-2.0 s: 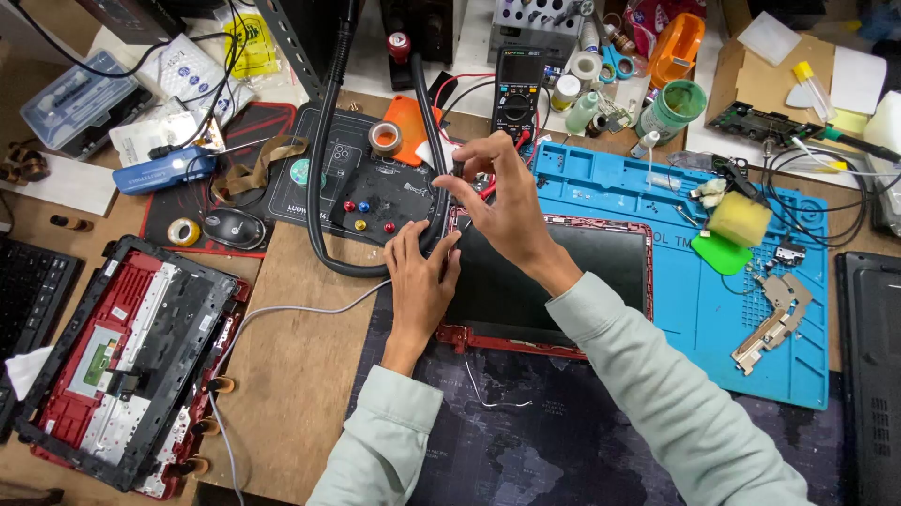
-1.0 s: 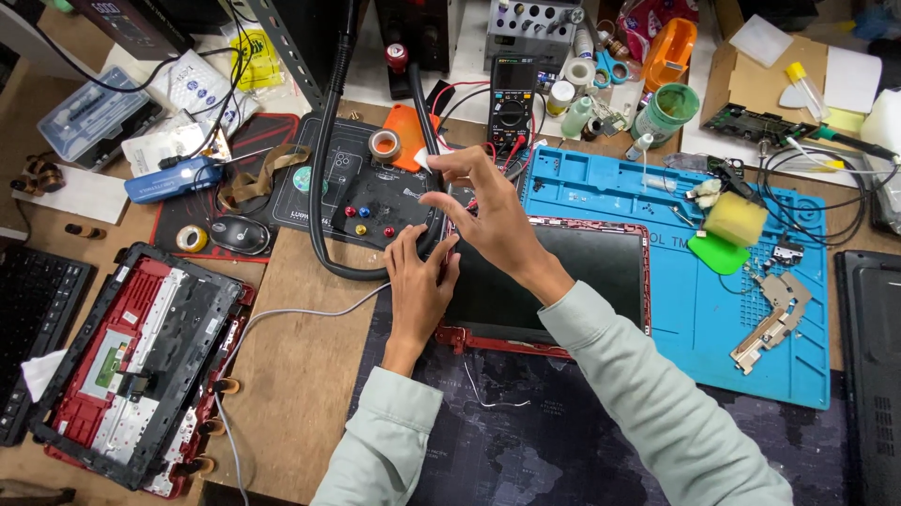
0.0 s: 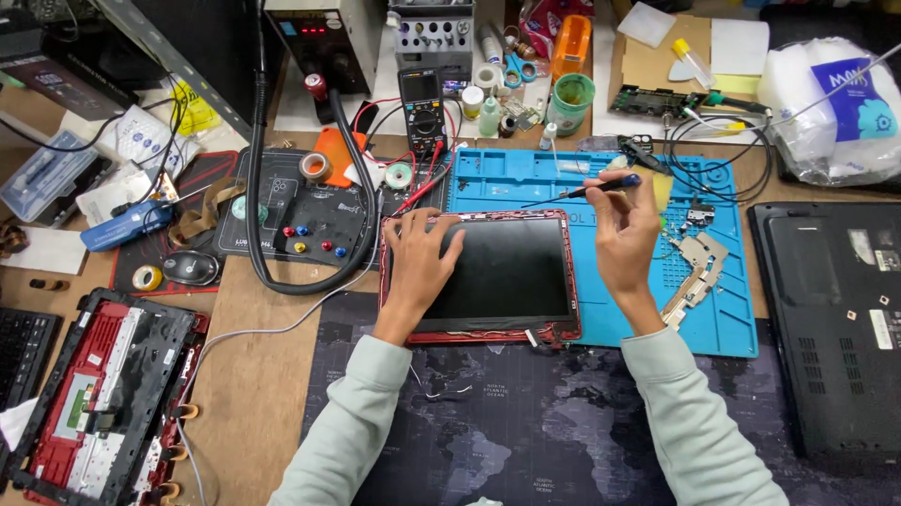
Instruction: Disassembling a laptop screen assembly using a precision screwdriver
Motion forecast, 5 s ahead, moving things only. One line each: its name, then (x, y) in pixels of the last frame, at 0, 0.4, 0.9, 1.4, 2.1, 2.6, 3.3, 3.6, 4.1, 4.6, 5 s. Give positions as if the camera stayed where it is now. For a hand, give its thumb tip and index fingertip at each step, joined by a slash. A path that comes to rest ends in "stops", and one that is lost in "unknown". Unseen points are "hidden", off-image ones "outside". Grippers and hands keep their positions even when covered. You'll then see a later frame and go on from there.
precision screwdriver with dark blue handle: (584, 191) (577, 190) (576, 184) (572, 186) (603, 223) (590, 260) (638, 266) (630, 316) (612, 324) (597, 329) (598, 331)
left hand: (462, 234)/(459, 223) (483, 201)/(478, 192) (472, 165)/(471, 164) (470, 167)/(470, 165) (504, 247)/(505, 248) (493, 263)/(496, 262) (530, 282)/(528, 255) (566, 335)/(571, 307) (557, 353)/(560, 326) (554, 351)/(560, 329) (555, 349)/(560, 334)
right hand: (591, 186)/(601, 178) (585, 183)/(592, 180) (582, 175)/(586, 171) (578, 177)/(583, 172) (616, 221)/(619, 217) (622, 259)/(631, 256) (667, 263)/(717, 238) (637, 317)/(677, 302) (605, 329)/(628, 317) (583, 336)/(615, 329) (590, 333)/(620, 326)

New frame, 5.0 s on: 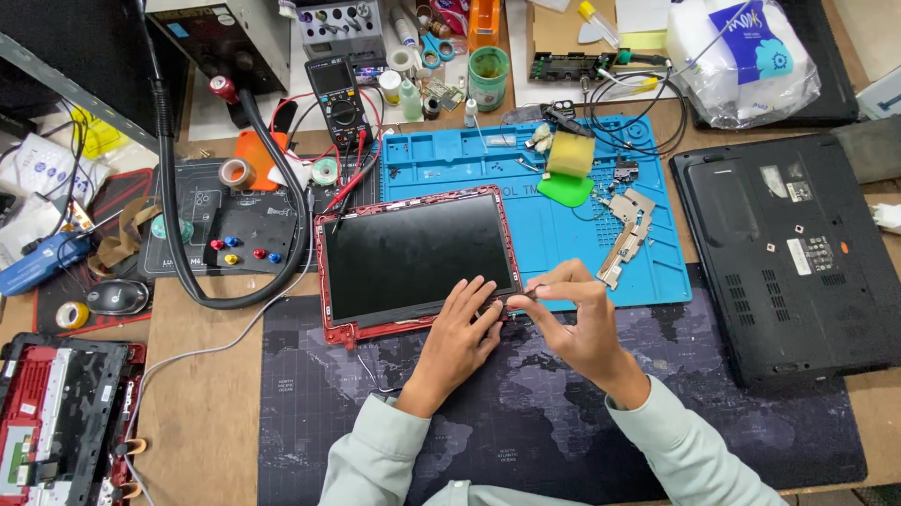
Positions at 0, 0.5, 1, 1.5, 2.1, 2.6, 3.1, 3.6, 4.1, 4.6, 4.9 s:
precision screwdriver with dark blue handle: (524, 297) (524, 294) (524, 288) (526, 287) (531, 297) (517, 290) (590, 253) (658, 220) (641, 169) (637, 155) (631, 167)
small black and silver hinge: (626, 171) (626, 171) (626, 171) (626, 171) (626, 171) (626, 171) (626, 171) (626, 171) (626, 171) (625, 172) (612, 192)
left hand: (500, 322)/(502, 306) (501, 324)/(503, 310) (497, 326)/(504, 313) (496, 334)/(503, 316) (485, 332)/(500, 315) (488, 329)/(500, 314) (485, 307)/(500, 296) (566, 255)/(571, 249) (586, 236)/(592, 227) (590, 228)/(594, 222) (591, 216)/(597, 204)
right hand: (519, 299)/(542, 288) (524, 297)/(544, 291) (525, 292)/(538, 286) (525, 289)/(540, 282) (526, 303)/(546, 292) (516, 300)/(526, 290) (587, 250)/(599, 226) (642, 228)/(647, 210) (633, 190)/(640, 168) (620, 189)/(632, 174) (614, 199)/(627, 185)

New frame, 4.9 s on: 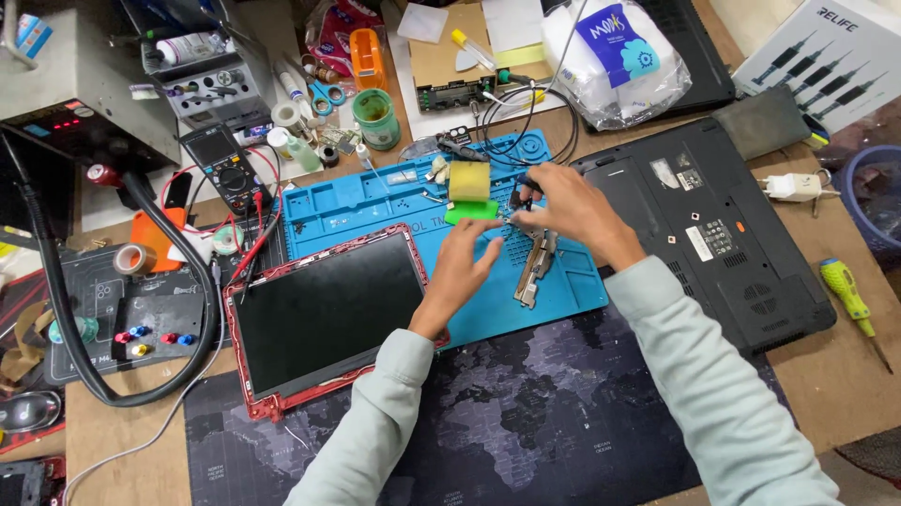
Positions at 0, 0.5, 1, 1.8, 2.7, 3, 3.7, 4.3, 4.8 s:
precision screwdriver with dark blue handle: (529, 184) (462, 286) (427, 325) (331, 403) (315, 430) (314, 430) (317, 431) (234, 393) (288, 353)
small black and silver hinge: (512, 214) (450, 296) (412, 313) (295, 375) (256, 414) (254, 414) (265, 408) (274, 407) (260, 412)
left hand: (499, 239)/(504, 225) (451, 276)/(461, 275) (407, 290)/(415, 290) (288, 361)/(297, 349) (214, 423)/(217, 397) (224, 425)/(236, 400) (254, 424)/(268, 407) (247, 428)/(273, 404) (228, 413)/(252, 390)
right hand: (520, 217)/(530, 201) (460, 311)/(466, 295) (439, 325)/(431, 317) (330, 388)/(319, 390) (276, 432)/(277, 435) (274, 434)/(274, 433) (278, 429)/(272, 427) (254, 407)/(227, 386) (285, 353)/(269, 331)

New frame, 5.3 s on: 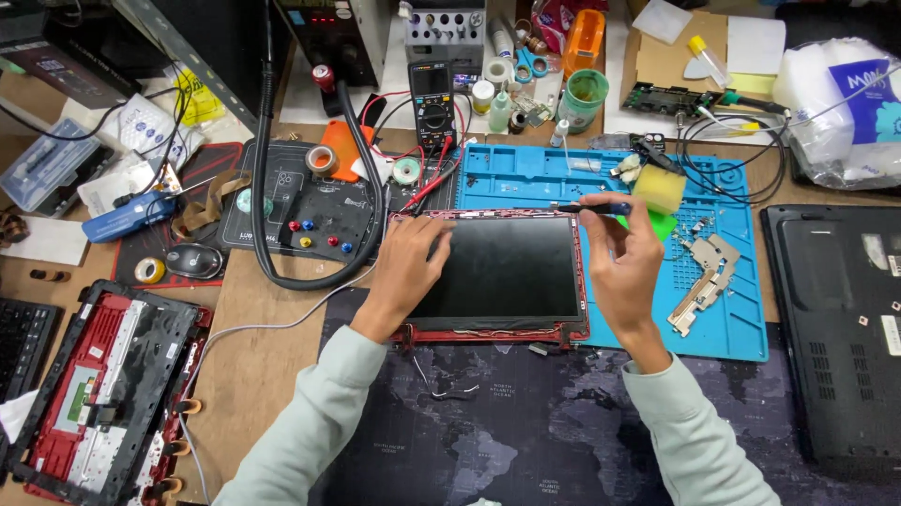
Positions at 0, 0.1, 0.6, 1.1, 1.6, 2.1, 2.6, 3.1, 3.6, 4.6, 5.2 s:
precision screwdriver with dark blue handle: (577, 208) (579, 198) (569, 186) (570, 185) (563, 187) (563, 188) (565, 189) (567, 187) (564, 190) (494, 262) (447, 275)
left hand: (447, 236)/(455, 230) (464, 214)/(467, 210) (475, 163)/(476, 159) (476, 160)/(477, 156) (476, 159)/(479, 155) (476, 161)/(479, 161) (473, 156)/(479, 158) (476, 159)/(480, 161) (472, 167)/(467, 168) (404, 263)/(410, 262) (370, 291)/(376, 290)
right hand: (588, 214)/(586, 201) (589, 204)/(586, 195) (588, 187)/(582, 184) (589, 187)/(583, 184) (583, 189)/(574, 186) (582, 190)/(576, 189) (584, 191)/(578, 189) (585, 191)/(578, 187) (583, 191)/(578, 189) (532, 263)/(530, 259) (475, 269)/(473, 266)

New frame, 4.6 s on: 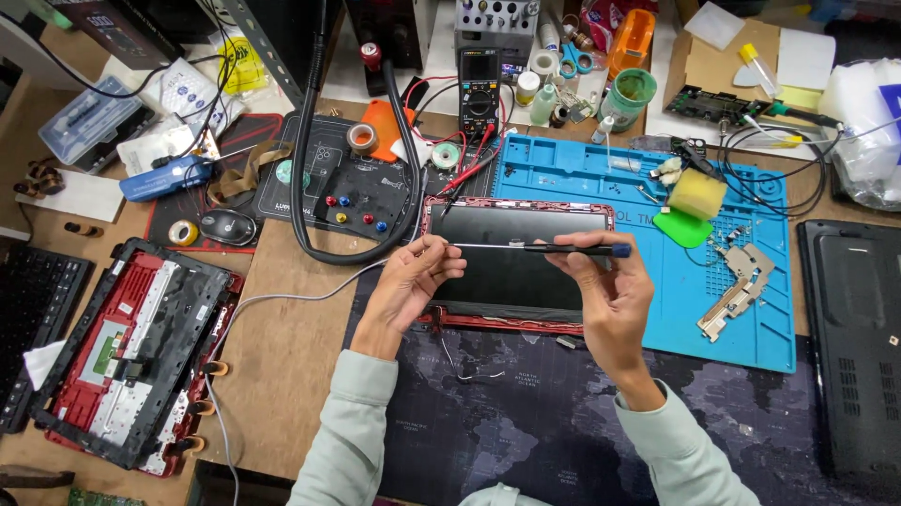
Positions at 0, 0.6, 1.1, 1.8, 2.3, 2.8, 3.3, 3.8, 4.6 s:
precision screwdriver with dark blue handle: (541, 247) (492, 257) (481, 262) (458, 280) (425, 296) (403, 307) (404, 297) stops
left hand: (440, 244)/(445, 245) (403, 270)/(408, 270) (397, 280)/(402, 280) (448, 348)/(436, 315) (440, 341)/(434, 315) (423, 334)/(425, 330) (422, 333)/(431, 321) (428, 333)/(430, 322) (432, 334)/(434, 319)
right hand: (580, 251)/(578, 247) (521, 253)/(519, 249) (506, 253)/(512, 250) (472, 283)/(495, 258) (431, 302)/(434, 283) (400, 326)/(400, 310) (402, 314)/(402, 296) stops

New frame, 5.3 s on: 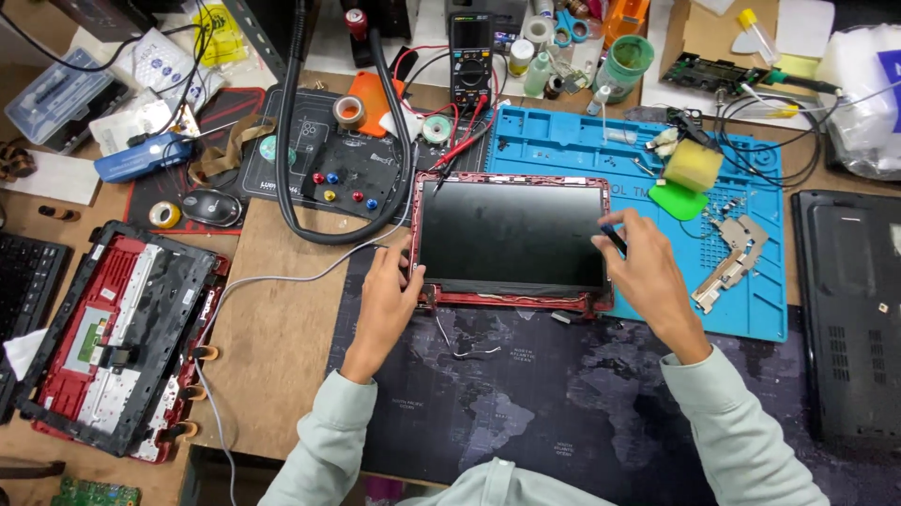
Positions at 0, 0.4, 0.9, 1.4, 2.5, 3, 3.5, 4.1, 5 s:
precision screwdriver with dark blue handle: (614, 238) (633, 257) (707, 283) (716, 287) (663, 231) (602, 191) (580, 108) (565, 102) (606, 228)
laptop screen assembly with red frame: (512, 240) (516, 242) (576, 256) (589, 254) (583, 250) stops
left hand: (419, 271)/(408, 241) (420, 270)/(412, 241) (476, 270)/(471, 239) (491, 249)/(482, 240) (438, 209)/(446, 198) (487, 169)/(490, 169) (479, 148)/(497, 135) (490, 148)/(501, 139) (505, 234)/(495, 215)
right hand: (597, 240)/(604, 226) (604, 255)/(619, 240) (669, 281)/(681, 268) (690, 286)/(695, 269) (643, 234)/(650, 188) (609, 183)/(615, 170) (591, 107)/(590, 98) (572, 103)/(570, 94) (643, 228)/(644, 221)

